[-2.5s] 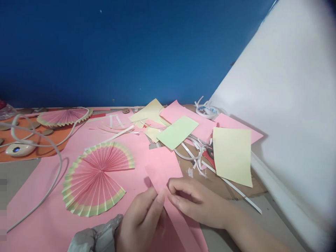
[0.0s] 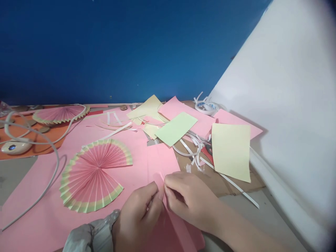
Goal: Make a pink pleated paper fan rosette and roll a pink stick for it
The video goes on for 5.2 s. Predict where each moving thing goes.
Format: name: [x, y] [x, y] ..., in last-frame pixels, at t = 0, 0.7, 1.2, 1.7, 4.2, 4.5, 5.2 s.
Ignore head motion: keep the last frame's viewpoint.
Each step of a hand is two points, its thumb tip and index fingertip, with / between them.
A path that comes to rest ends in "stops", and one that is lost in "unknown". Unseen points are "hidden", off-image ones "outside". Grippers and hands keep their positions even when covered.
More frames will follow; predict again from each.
pink paper strip: [171, 213] [168, 201] [162, 181] [161, 193] [167, 203] [164, 201] [165, 201]
left hand: [161, 189]/[159, 211] [156, 182]/[155, 200] [152, 173]/[158, 175] [160, 193]/[164, 216] unknown
right hand: [170, 190]/[180, 196] [167, 188]/[180, 196] [166, 180]/[170, 188] [169, 188]/[174, 197] [180, 176]/[189, 193] [172, 189]/[172, 196] [187, 154]/[185, 161]

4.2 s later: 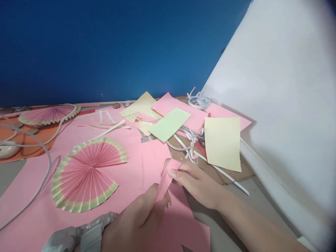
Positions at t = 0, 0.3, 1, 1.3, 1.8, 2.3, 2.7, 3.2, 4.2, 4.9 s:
pink paper strip: [161, 195] [157, 194] [159, 194] [153, 203] [152, 207] [154, 203] [155, 197] [154, 194] [152, 217] [151, 215]
right hand: [172, 169]/[181, 184] [166, 182]/[166, 189] [180, 147]/[178, 155] [163, 175]/[167, 182] [161, 177]/[163, 185] [160, 169]/[167, 181] [159, 174]/[169, 183] [162, 171]/[171, 185] [159, 173]/[172, 182] [163, 172]/[173, 185]

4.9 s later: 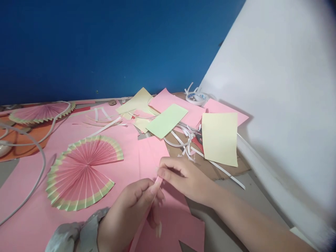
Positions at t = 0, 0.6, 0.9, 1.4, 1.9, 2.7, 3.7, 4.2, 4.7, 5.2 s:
pink paper strip: [146, 211] [154, 184] [156, 181] [158, 181] [160, 183] [165, 190] [165, 187] [168, 186] [170, 188] [177, 186]
left hand: [160, 183]/[162, 204] [156, 179]/[155, 201] [155, 178]/[153, 202] [156, 180]/[155, 202] [160, 184]/[162, 205] [169, 191]/[172, 215] [168, 193]/[172, 215] [172, 197]/[176, 221] [172, 199]/[177, 219] [181, 224]/[187, 207]
right hand: [158, 168]/[169, 182] [165, 156]/[176, 169] [172, 149]/[179, 165] [174, 145]/[181, 161] [174, 143]/[185, 159] [175, 139]/[185, 155] [175, 138]/[185, 152] [177, 136]/[187, 151] [179, 134]/[189, 150] [179, 135]/[186, 148]

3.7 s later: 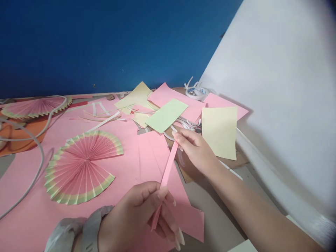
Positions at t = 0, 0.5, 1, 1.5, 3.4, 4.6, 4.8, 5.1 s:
pink paper strip: [166, 179] [168, 178] [170, 180] [178, 178] [162, 164] [153, 181] [161, 177] [168, 166]
left hand: [169, 185]/[172, 206] [172, 189]/[177, 211] [172, 191]/[178, 210] [182, 214]/[187, 198] [148, 189]/[137, 193] [156, 169]/[161, 192] [165, 178]/[162, 199] [168, 184]/[155, 199]
right hand: [175, 131]/[185, 146] [177, 130]/[188, 144] [180, 128]/[190, 143] [180, 128]/[187, 141] [169, 139]/[182, 155] [154, 165]/[159, 171] [163, 149]/[170, 160] [172, 136]/[182, 150]

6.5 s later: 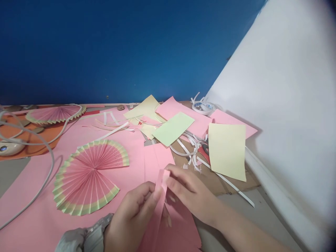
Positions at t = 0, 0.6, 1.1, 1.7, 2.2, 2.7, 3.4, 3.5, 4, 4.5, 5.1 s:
pink paper strip: [156, 212] [167, 217] [168, 226] [158, 222] [154, 216] [167, 212] [169, 219] [170, 220] [165, 218] [165, 218] [163, 219]
left hand: [163, 187]/[167, 211] [163, 192]/[159, 209] [167, 198]/[158, 217] [158, 191]/[155, 214] [154, 185]/[155, 184] [152, 180]/[152, 187] [161, 191]/[153, 211] [161, 193]/[153, 213] [158, 201]/[162, 199] [160, 199]/[171, 197] [167, 205]/[170, 199]
right hand: [164, 175]/[174, 188] [166, 186]/[180, 197] [162, 183]/[175, 196] [164, 186]/[170, 195] [158, 196]/[166, 200] [164, 188]/[171, 195] [167, 192]/[177, 198] [168, 194]/[178, 199] [161, 193]/[171, 205] [155, 194]/[175, 200] [158, 189]/[169, 198]

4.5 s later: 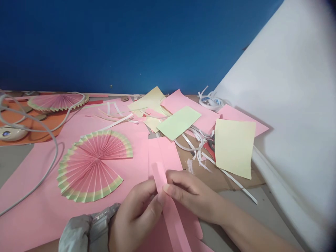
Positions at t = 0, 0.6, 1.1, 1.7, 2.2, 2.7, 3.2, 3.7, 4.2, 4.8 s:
pink paper strip: [171, 211] [168, 212] [164, 213] [163, 214] [154, 201] [153, 195] [158, 211] [163, 212] [165, 214] [168, 219]
left hand: [165, 192]/[177, 191] [172, 199]/[174, 193] [178, 206]/[177, 236] [179, 204]/[168, 221] [167, 181]/[169, 207] [163, 175]/[168, 204] [162, 181]/[157, 197] [164, 182]/[154, 196] [162, 180]/[151, 198] [163, 185]/[155, 200]
right hand: [161, 187]/[180, 194] [163, 182]/[175, 192] [166, 195]/[171, 194] [165, 195]/[174, 190] [167, 170]/[172, 182] [166, 180]/[170, 188] [171, 182]/[180, 191] [171, 182]/[182, 189] [171, 183]/[184, 189] [171, 187]/[183, 193]

